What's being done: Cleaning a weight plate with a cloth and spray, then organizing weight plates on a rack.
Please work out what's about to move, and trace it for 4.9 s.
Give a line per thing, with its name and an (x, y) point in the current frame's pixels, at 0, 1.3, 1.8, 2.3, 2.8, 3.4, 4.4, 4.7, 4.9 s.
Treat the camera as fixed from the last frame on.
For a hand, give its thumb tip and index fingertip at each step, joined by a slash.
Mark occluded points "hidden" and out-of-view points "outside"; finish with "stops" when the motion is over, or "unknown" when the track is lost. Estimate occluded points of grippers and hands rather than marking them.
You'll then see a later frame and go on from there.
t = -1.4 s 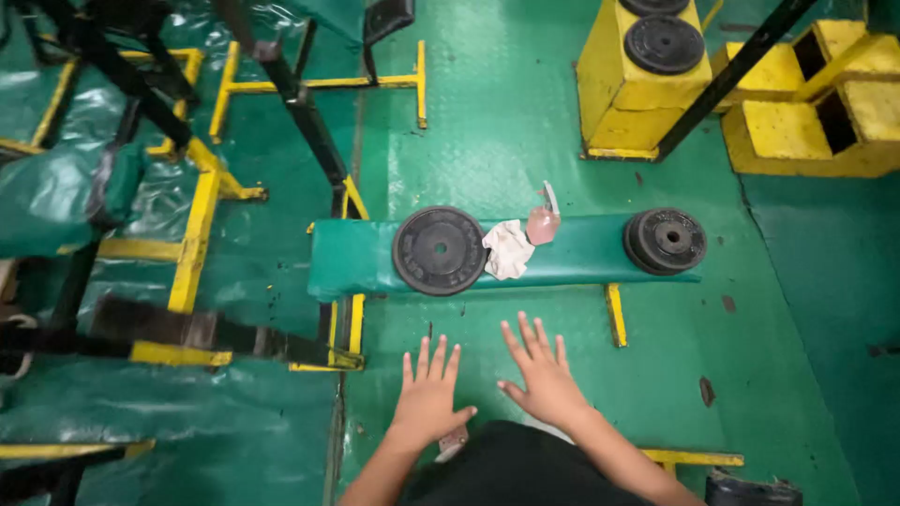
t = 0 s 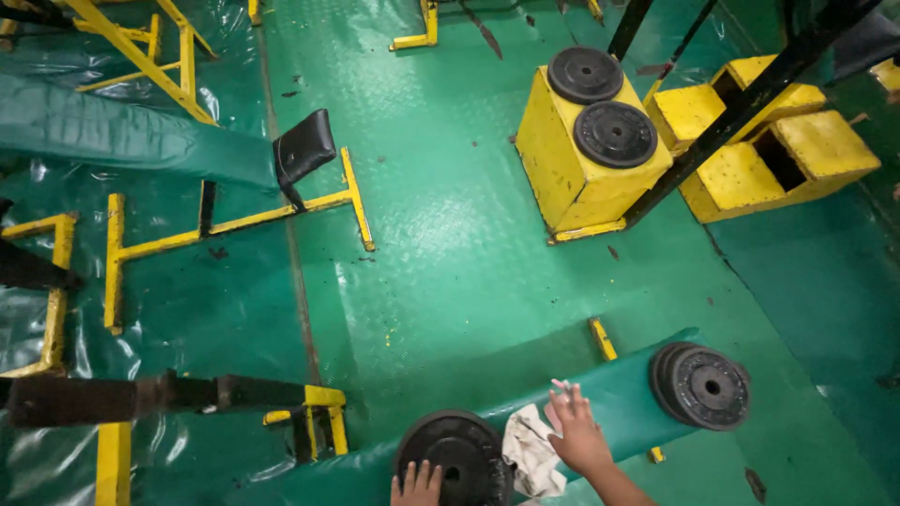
pink spray bottle: (565, 398) (571, 427) (502, 460) (448, 491) (421, 502) (471, 468) (457, 485) (459, 481) (456, 492)
white cloth: (530, 451) (530, 451) (530, 451) (510, 448) (508, 475) (527, 442) (518, 412) (523, 408) (522, 401)
left hand: (438, 480)/(440, 458) outside/(447, 468) (492, 484)/(499, 422) (451, 481)/(451, 455) outside/(436, 474) (496, 471)/(476, 408) (491, 467)/(492, 413) (492, 460)/(489, 398) (493, 464)/(490, 388)
right hand: (550, 441)/(553, 391) (583, 440)/(587, 422) (497, 477)/(504, 449) (504, 474)/(530, 424) (511, 486)/(532, 456) (539, 449)/(531, 416) (529, 420)/(525, 386) (537, 410)/(541, 386) (533, 413)/(535, 384)

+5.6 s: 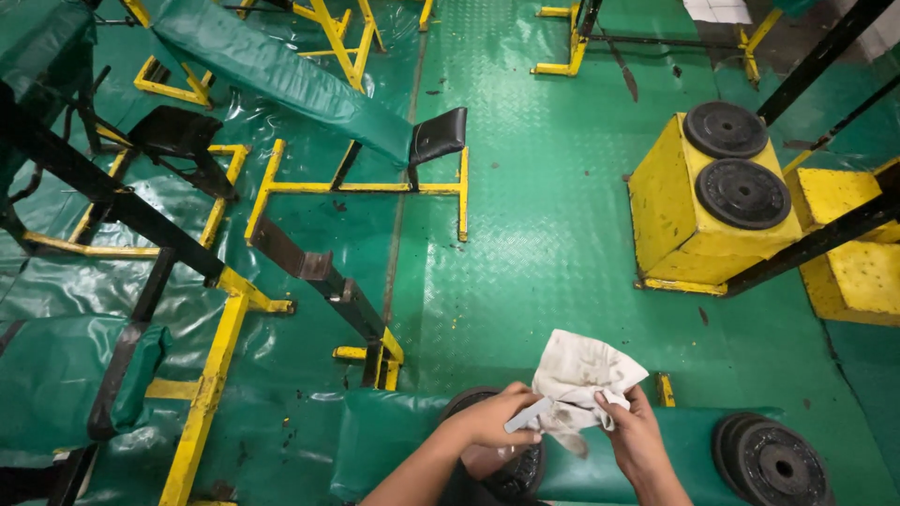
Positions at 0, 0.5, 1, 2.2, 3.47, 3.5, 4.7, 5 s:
pink spray bottle: (498, 448) (497, 434) (506, 443) (513, 436) (520, 462) (520, 462) (503, 461) (504, 463)
white cloth: (582, 384) (560, 423) (564, 420) (572, 416) (592, 392) (592, 392) (590, 408) (585, 410)
left hand: (537, 443)/(545, 398) (541, 422)/(538, 349) (547, 436)/(552, 372) (555, 410)/(547, 360) (560, 463)/(587, 411) (560, 462)/(587, 411) (552, 443)/(553, 423) (549, 447)/(552, 417)
right hand: (600, 397)/(607, 379) (581, 425)/(578, 402) (571, 438)/(568, 398) (570, 430)/(577, 395) (612, 397)/(603, 384) (615, 396)/(605, 384) (602, 407)/(583, 377) (597, 406)/(576, 377)

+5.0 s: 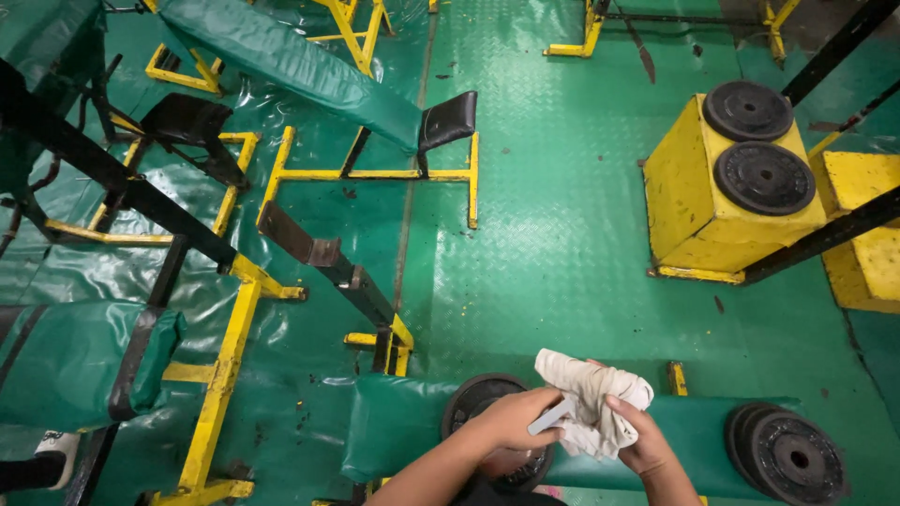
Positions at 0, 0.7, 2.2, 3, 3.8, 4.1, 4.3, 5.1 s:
pink spray bottle: (513, 453) (508, 451) (516, 449) (511, 457) (545, 460) (575, 447) (594, 439) hidden
white cloth: (596, 401) (592, 397) (605, 403) (592, 417) (610, 457) (616, 467) (630, 466) (680, 449)
left hand: (560, 437)/(562, 408) (552, 435)/(555, 412) (568, 432)/(564, 399) (563, 435)/(561, 407) (586, 440)/(577, 410) (592, 465)/(603, 442) (604, 458)/(609, 434) (576, 466)/(571, 433)
right hand: (609, 396)/(588, 367) (614, 389)/(591, 363) (635, 394)/(606, 377) (613, 405)/(590, 389) (631, 445)/(608, 432) (631, 459)/(610, 448) (650, 453)/(627, 445) (711, 438)/(685, 426)

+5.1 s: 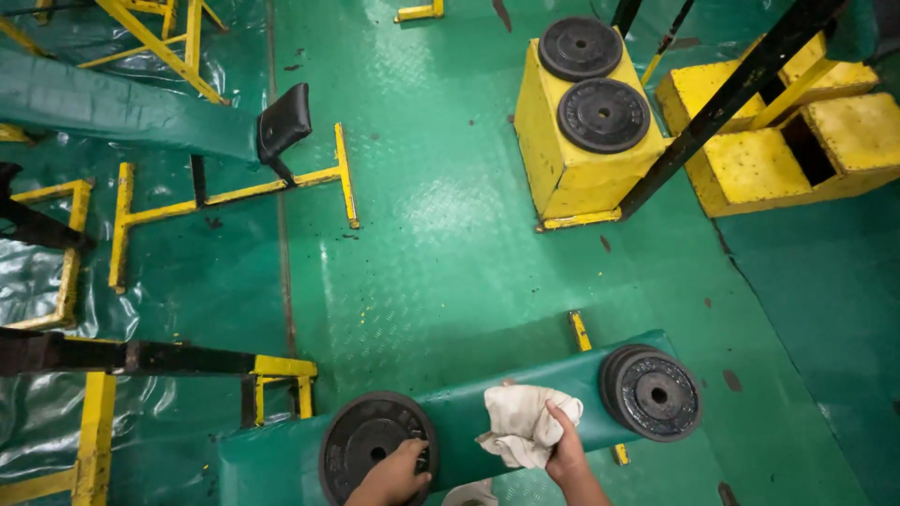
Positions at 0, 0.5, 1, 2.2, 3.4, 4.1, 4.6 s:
white cloth: (527, 423) (527, 431) (518, 433) (438, 468) (427, 467) (395, 454) (432, 473)
left hand: (429, 478)/(426, 442) (441, 468)/(439, 431) (458, 471)/(464, 411) (370, 503)/(351, 471) stops
right hand: (550, 403)/(531, 397) (541, 420)/(534, 407) (527, 426)/(527, 416) outside/(424, 473) outside/(409, 474) (363, 498)/(369, 456) outside/(402, 481)

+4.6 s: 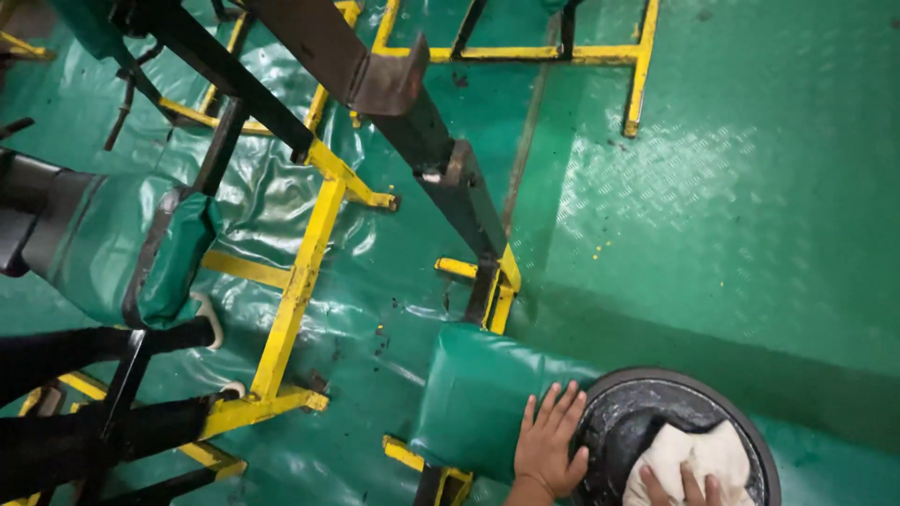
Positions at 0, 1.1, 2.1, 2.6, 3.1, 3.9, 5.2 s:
white cloth: (692, 464) (661, 440) (668, 460) (642, 421) (625, 445) outside (717, 413)
right hand: (621, 477)/(637, 445) (602, 472)/(617, 445) (601, 449)/(619, 418) (600, 446)/(616, 413) (585, 475)/(586, 439) outside (625, 434)/(647, 398)

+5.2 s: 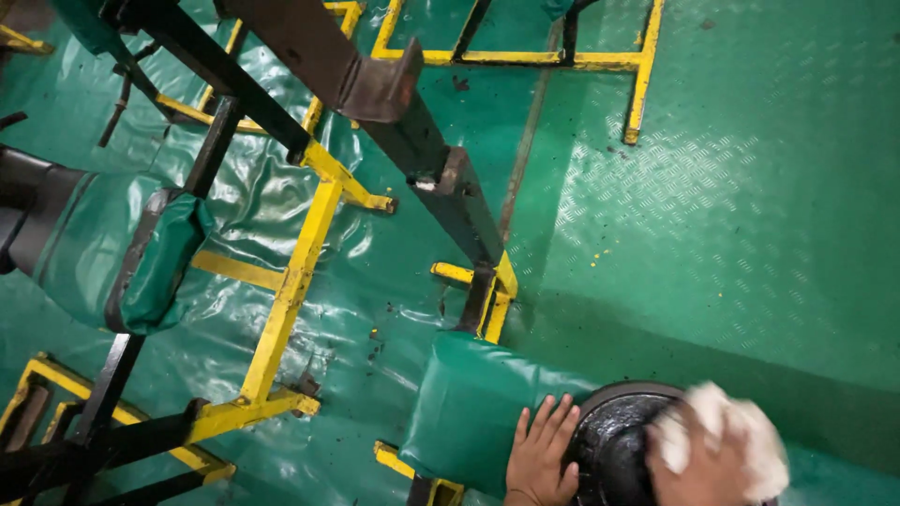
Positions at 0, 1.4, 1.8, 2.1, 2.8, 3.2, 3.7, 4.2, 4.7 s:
white cloth: (724, 440) outside outside (726, 463) outside (665, 458) outside outside outside
right hand: (629, 458)/(652, 421) outside outside/(660, 477) (637, 458)/(727, 420) outside (607, 488)/(610, 436) outside/(734, 499) outside (730, 503)/(778, 491)

